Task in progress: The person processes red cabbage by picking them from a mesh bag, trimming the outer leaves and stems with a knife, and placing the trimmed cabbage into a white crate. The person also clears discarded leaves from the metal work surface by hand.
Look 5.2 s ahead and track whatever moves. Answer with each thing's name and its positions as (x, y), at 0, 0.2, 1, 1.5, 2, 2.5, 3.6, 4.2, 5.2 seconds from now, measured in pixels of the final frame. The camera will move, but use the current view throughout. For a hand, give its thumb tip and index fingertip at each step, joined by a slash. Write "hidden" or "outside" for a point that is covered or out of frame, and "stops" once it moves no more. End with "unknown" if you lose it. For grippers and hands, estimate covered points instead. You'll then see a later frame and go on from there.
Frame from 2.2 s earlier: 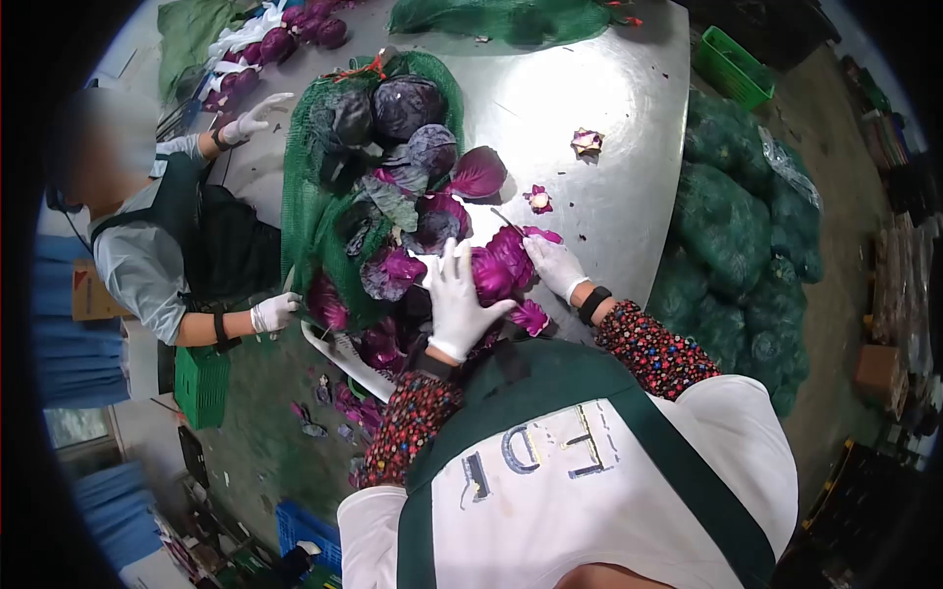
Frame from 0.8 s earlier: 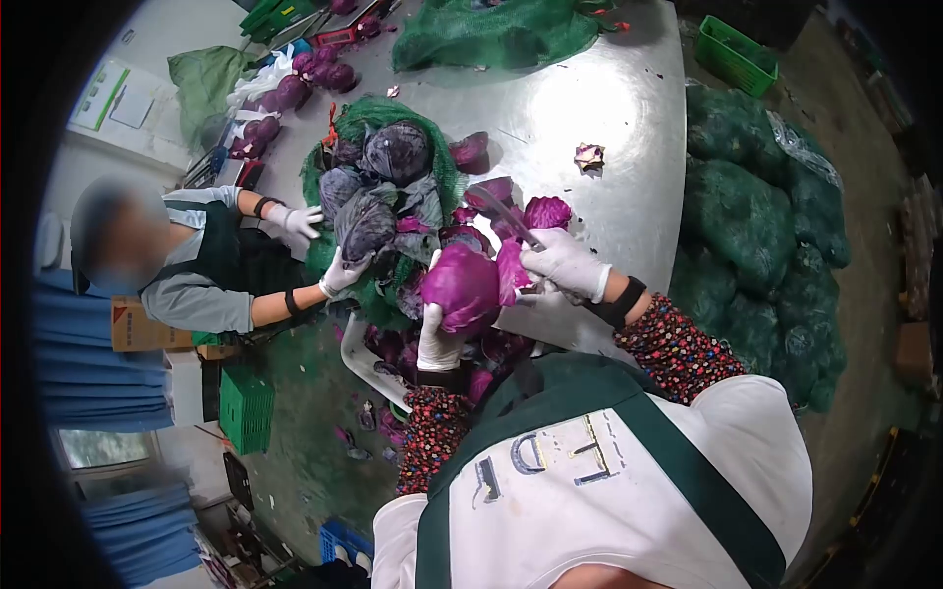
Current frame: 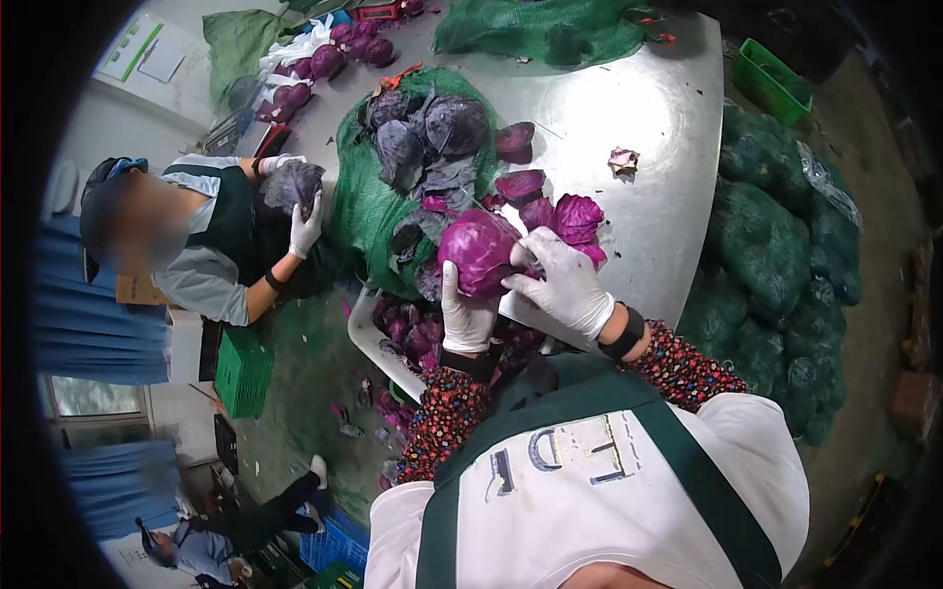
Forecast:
bright purple cabbage: (479, 252) (477, 253) (486, 253) (597, 154) (499, 57) (392, 54) stops
large red cabbage: (455, 127) (455, 127) (455, 127) (455, 127) (455, 127) (455, 127) (454, 131) (544, 199) (592, 275)
knife: hidden hidden hidden (630, 184) (537, 75) hidden hidden hidden (626, 209)
bunch of loose purple cabbage leaves: (561, 224) (561, 224) (561, 224) (561, 224) (561, 224) (561, 224) (489, 349) (429, 343) (429, 343)
left hand: (439, 263)/(477, 238) (433, 260)/(472, 236) (443, 248)/(498, 227) (547, 159)/(546, 154) (480, 180)/(478, 178) (466, 113)/(430, 93) (477, 334)/(458, 310) (500, 323)/(483, 297) (592, 312)/(561, 257)
right hand: (509, 279)/(522, 257) (513, 316)/(517, 302) (580, 313)/(561, 293) (630, 135)/(602, 143) (521, 77)/(519, 76) (636, 167)/(640, 157) (435, 121)/(432, 98) (545, 130)/(541, 117) (612, 248)/(607, 246)

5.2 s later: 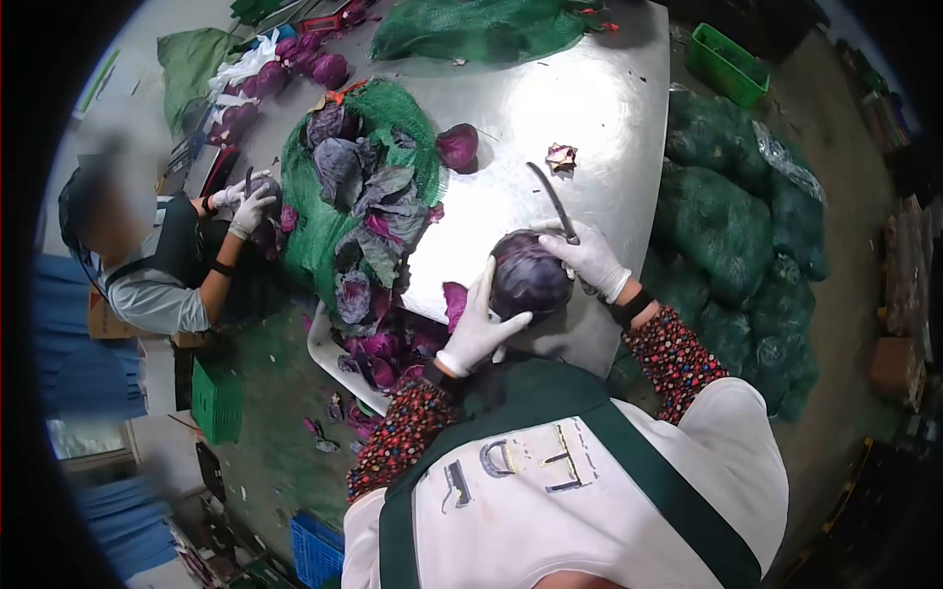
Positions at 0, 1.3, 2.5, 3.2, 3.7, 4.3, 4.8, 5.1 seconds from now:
large red cabbage: (530, 277) (495, 279) (515, 269) (479, 275) (479, 268) (479, 261) (479, 292) (463, 296)
knife: (557, 208) (528, 270) (527, 260) (516, 240) (484, 250) (487, 233) (511, 201) (503, 208)
cut cabbage stem end: hidden hidden hidden (527, 229) (569, 224) stops
left hand: (528, 317)/(493, 262) (504, 307)/(460, 250) (524, 305)/(486, 241) (470, 288)/(445, 260) (485, 284)/(457, 241) (483, 270)/(459, 240) (486, 326)/(440, 289) (470, 326)/(424, 272)
right hand: (543, 250)/(541, 247) (544, 283)/(548, 272) (542, 262)/(546, 261) (532, 267)/(548, 263) (504, 262)/(507, 229) (496, 239)/(496, 218) (515, 216)/(515, 202) (489, 237)/(500, 205)

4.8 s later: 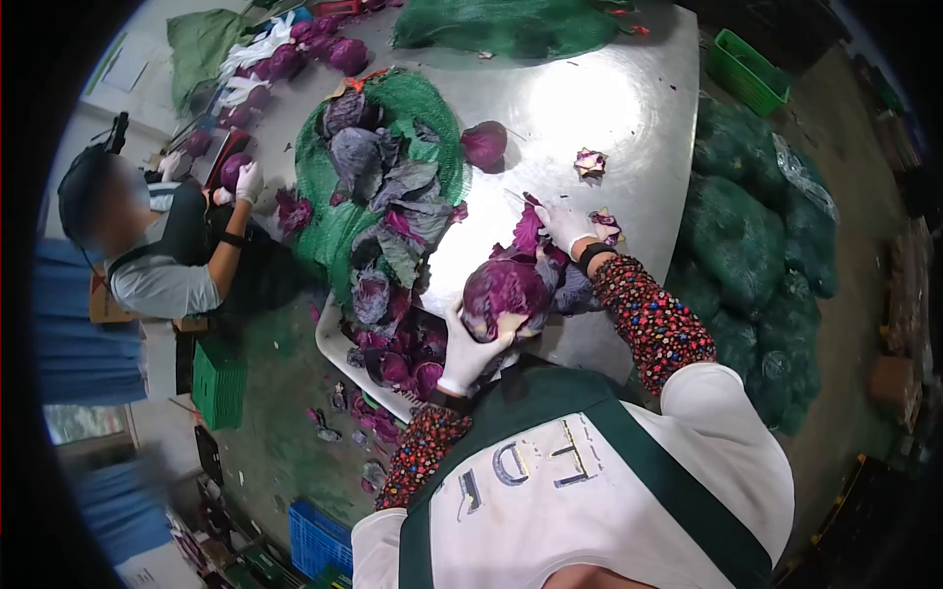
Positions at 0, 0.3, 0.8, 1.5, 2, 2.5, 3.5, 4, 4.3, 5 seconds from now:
large red cabbage: (504, 299) (488, 304) (489, 290) (498, 280) (500, 288) (496, 302) (476, 289) (496, 290) (506, 302) (492, 297)
knife: (536, 205) (528, 212) (513, 226) (487, 250) (504, 230) hidden hidden (500, 251) (515, 227) (508, 253)
left hand: (511, 336)/(464, 294) (494, 334)/(450, 277) (505, 316)/(464, 265) (514, 303)/(476, 258) (508, 319)/(474, 263) (498, 307)/(454, 277) (483, 298)/(434, 265) (516, 316)/(468, 263) (503, 343)/(491, 276) (522, 326)/(460, 284)
right hand: (539, 220)/(540, 206) (519, 245)/(530, 211) (513, 269)/(514, 259) (514, 280)/(531, 262) (526, 246)/(531, 236) (529, 274)/(532, 252) (521, 240)/(534, 213) (511, 272)/(519, 249) (533, 245)/(538, 237) (531, 272)/(534, 261)

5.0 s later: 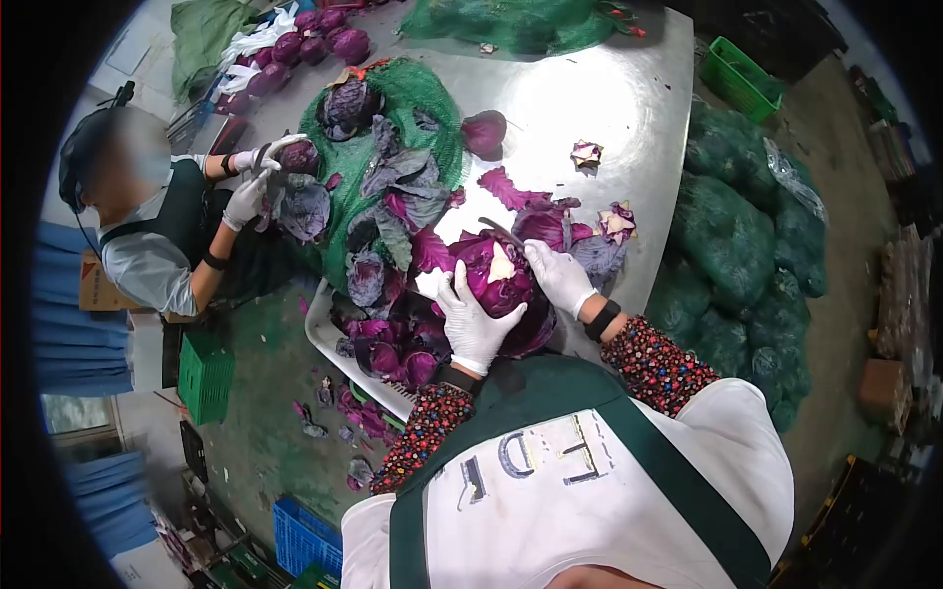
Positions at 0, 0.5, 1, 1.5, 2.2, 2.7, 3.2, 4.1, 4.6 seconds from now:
large red cabbage: (491, 275) (476, 280) (489, 286) (486, 276) (482, 286) (498, 283) (503, 272) (495, 252) (506, 248)
knife: (507, 234) (545, 209) (486, 257) (485, 247) hidden hidden hidden (511, 190) hidden
left hand: (520, 307)/(459, 261) (493, 312)/(430, 275) (496, 313)/(450, 247) (493, 304)/(452, 234) (498, 313)/(454, 255) (518, 301)/(472, 245) (520, 296)/(472, 245) (511, 284)/(459, 237) (521, 249)/(478, 214)
right hand: (530, 252)/(531, 244) (553, 228)/(553, 218) (513, 265)/(510, 226) (509, 251)/(513, 220) (515, 218)/(528, 187) (522, 272)/(528, 242) (550, 237)/(548, 229) (509, 226)/(521, 211) (516, 212)/(531, 199)

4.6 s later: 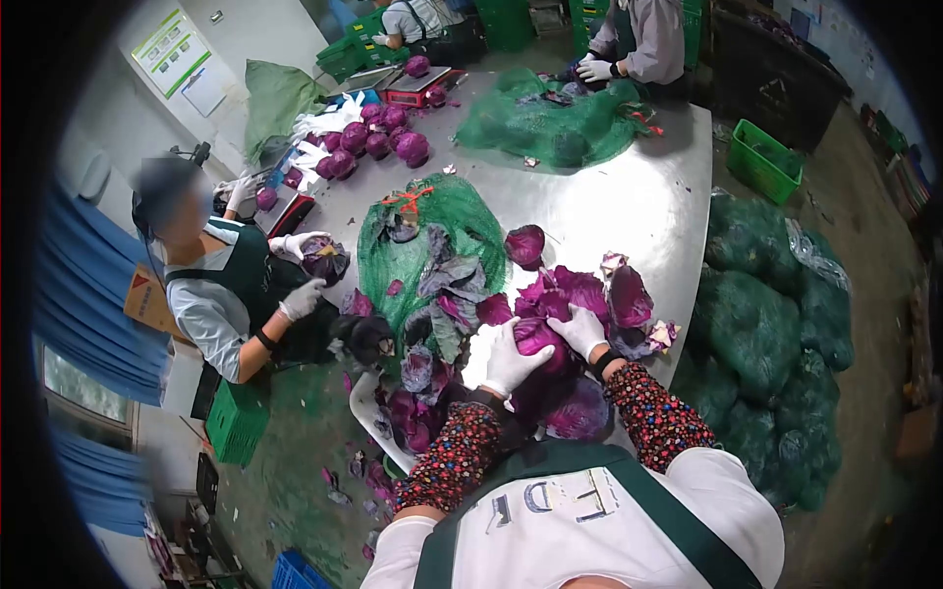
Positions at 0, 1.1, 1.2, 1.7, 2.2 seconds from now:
large red cabbage: (539, 350) (525, 393) (520, 390) (440, 375) (498, 255)
knife: hidden (542, 344) (543, 337) (542, 329) (578, 262)
left hand: (551, 351)/(517, 319) (525, 409)/(500, 365) (514, 398)/(491, 363) (438, 387)/(458, 360) (480, 260)/(504, 253)
right hand: (550, 319)/(564, 307) (547, 370)/(554, 369) (550, 365)/(557, 362) (547, 353)/(555, 346) (569, 291)/(566, 280)

